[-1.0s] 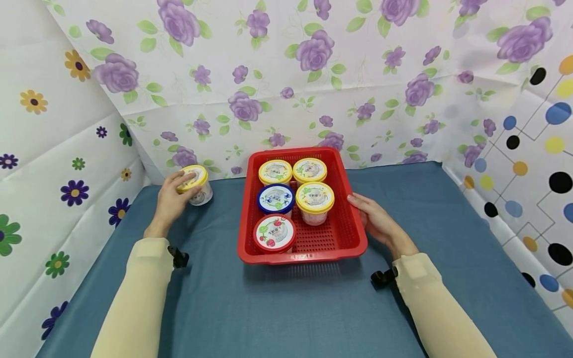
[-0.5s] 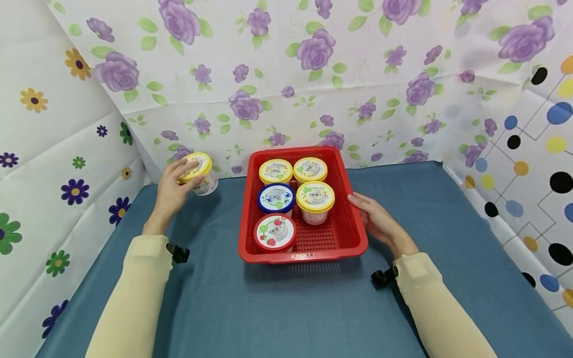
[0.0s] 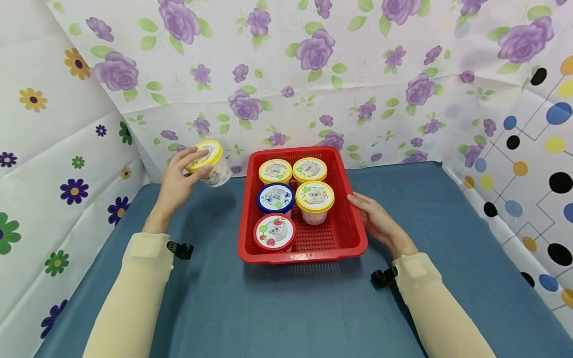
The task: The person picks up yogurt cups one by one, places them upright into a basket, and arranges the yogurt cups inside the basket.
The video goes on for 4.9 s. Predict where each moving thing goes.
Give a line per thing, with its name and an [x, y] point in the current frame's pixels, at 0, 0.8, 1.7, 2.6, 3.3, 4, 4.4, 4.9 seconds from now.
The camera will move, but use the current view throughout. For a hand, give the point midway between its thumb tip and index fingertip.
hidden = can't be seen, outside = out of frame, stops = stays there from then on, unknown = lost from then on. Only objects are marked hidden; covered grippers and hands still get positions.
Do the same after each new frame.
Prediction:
yogurt cup with yellow-rimmed lid: [209, 162] [236, 159] [277, 164] [308, 188] [319, 204] [321, 211] [322, 219] [324, 227]
left hand: [209, 159] [234, 157] [271, 167] [302, 190] [313, 203] [317, 210] [318, 218] [320, 224]

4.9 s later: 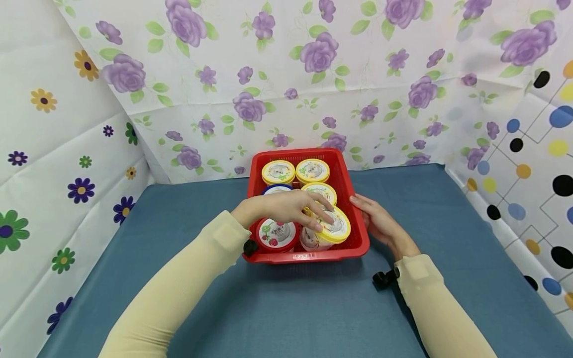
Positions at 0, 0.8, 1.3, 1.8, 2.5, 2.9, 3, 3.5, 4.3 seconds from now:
left hand: [323, 225] [313, 229] [309, 231] [310, 232] [310, 232] stops

